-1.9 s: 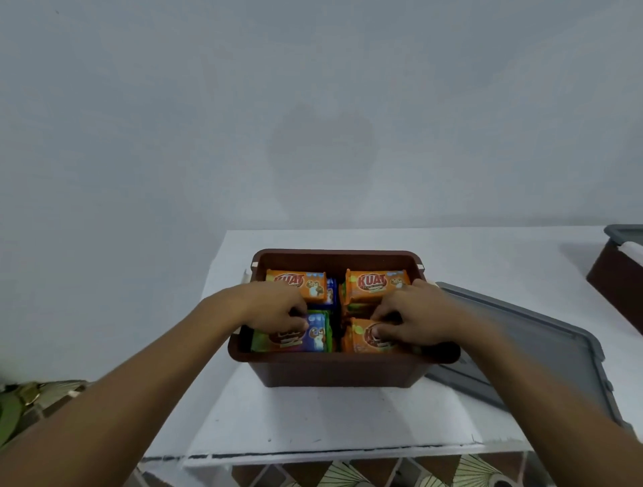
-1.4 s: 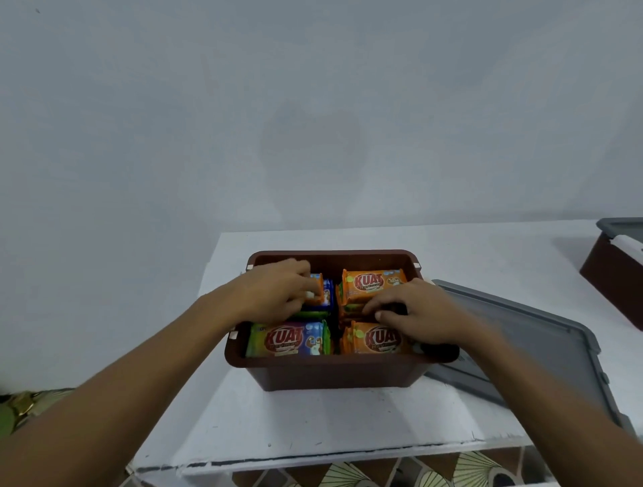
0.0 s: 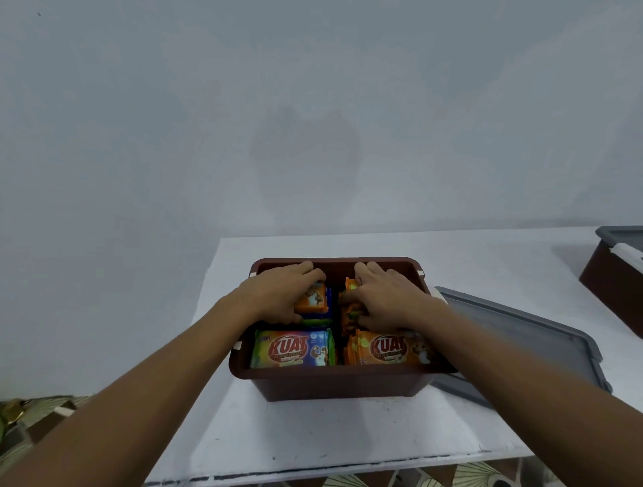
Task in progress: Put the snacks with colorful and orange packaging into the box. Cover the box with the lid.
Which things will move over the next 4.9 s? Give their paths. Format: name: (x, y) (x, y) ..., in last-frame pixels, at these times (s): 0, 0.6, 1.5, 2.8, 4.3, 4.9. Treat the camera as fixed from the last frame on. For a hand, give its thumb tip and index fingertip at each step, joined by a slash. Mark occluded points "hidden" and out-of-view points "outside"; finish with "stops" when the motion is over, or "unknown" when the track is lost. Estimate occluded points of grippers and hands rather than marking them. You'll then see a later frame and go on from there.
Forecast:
gray plastic lid: (517, 351) (517, 351) (526, 364) outside (343, 323) (368, 300)
left hand: (311, 317)/(328, 271) (303, 318)/(320, 273) (433, 292)/(434, 279) (557, 298)/(518, 281) (293, 314)/(241, 283) (308, 295)/(270, 279)
right hand: (350, 315)/(332, 291) (364, 312)/(340, 288) (521, 364)/(512, 339) (629, 352)/(626, 331) (418, 304)/(433, 292) (430, 284)/(443, 275)

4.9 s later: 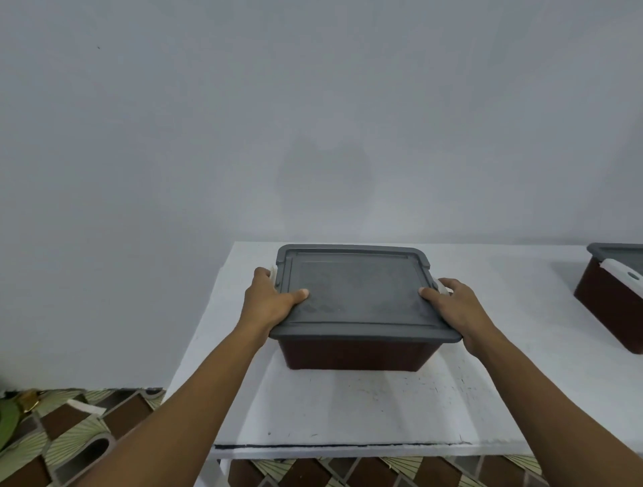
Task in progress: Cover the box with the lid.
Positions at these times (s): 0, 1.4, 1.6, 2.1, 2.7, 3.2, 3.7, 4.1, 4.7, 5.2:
brown plastic box: (357, 351) (357, 351) (357, 351) (357, 351) (363, 333) (394, 286) (404, 264) (402, 266) (397, 269) (369, 261)
gray plastic lid: (359, 291) (365, 289) (365, 289) (364, 288) (366, 279) (395, 243) (402, 222) stops
left hand: (309, 288)/(276, 274) (314, 278)/(302, 261) (314, 278)/(302, 262) (324, 285)/(306, 261) (324, 278)/(314, 272) (363, 243)/(354, 244) (368, 222)/(368, 226) (380, 224)/(368, 222) (378, 226)/(363, 224) (481, 251)/(459, 234)
right hand: (420, 285)/(434, 279) (441, 277)/(436, 279) (436, 280)/(438, 282) (427, 273)/(420, 260) (438, 271)/(431, 269) (458, 242)/(447, 242) (458, 219)/(448, 221) (450, 220)/(445, 222) (448, 224)/(445, 219) (574, 256)/(568, 243)

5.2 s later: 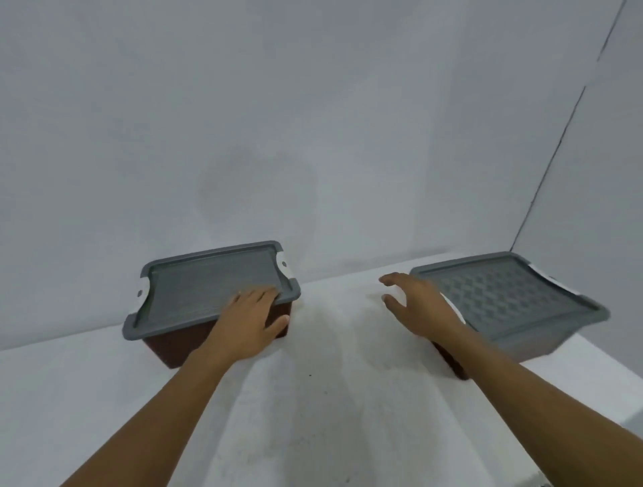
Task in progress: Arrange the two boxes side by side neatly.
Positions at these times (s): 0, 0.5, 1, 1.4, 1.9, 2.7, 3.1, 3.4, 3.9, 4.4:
brown plastic box: (512, 347) (554, 352) (556, 377) (519, 388) (524, 385) (524, 385) (524, 385) (516, 389) (517, 385) (464, 347)
gray plastic lid: (505, 296) (529, 298) (514, 317) (465, 322) (463, 291) (454, 323) (456, 323) (451, 324) (456, 324) (423, 297)
left hand: (289, 314)/(277, 289) (453, 302)/(425, 295) (421, 321)/(406, 308) (357, 335)/(369, 336) (342, 258)/(362, 276) (367, 334)/(356, 326) (395, 324)/(354, 311) (361, 325)/(359, 315) (386, 340)/(362, 321) (377, 315)/(353, 311)
right hand: (385, 296)/(381, 280) (548, 293)/(546, 282) (523, 296)/(541, 294) (494, 286)/(491, 300) (500, 240)/(487, 248) (487, 296)/(488, 294) (489, 297)/(495, 293) (500, 289)/(484, 294) (497, 307)/(486, 295) (467, 286)/(460, 289)

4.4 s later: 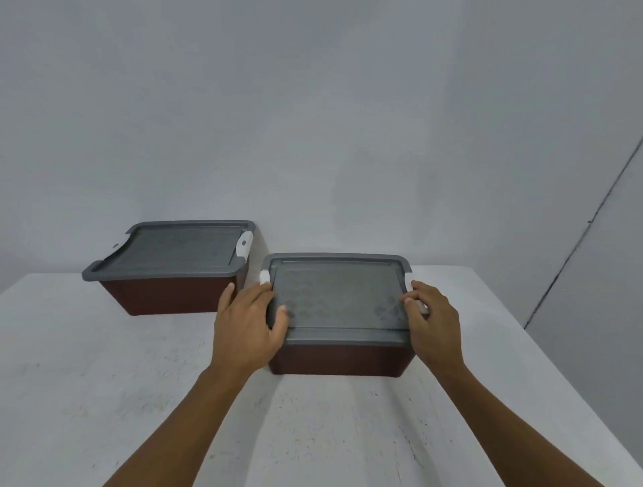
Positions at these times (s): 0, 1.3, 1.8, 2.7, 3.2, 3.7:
brown plastic box: (169, 295) (169, 295) (155, 289) (151, 295) stops
gray plastic lid: (176, 249) (176, 249) (157, 245) (156, 250) stops
brown plastic box: (338, 357) (297, 287) (292, 281) (290, 293) stops
gray plastic lid: (338, 298) (301, 246) stops
left hand: (282, 305)/(273, 298) (262, 257)/(254, 249) (221, 264)/(214, 251) (210, 281)/(209, 262) (196, 392)/(203, 360) (197, 401)/(195, 353)
right hand: (410, 299)/(403, 301) (348, 247)/(348, 256) (255, 253)/(263, 256) (245, 284)/(260, 264) (245, 384)/(261, 349) (235, 393)/(264, 349)

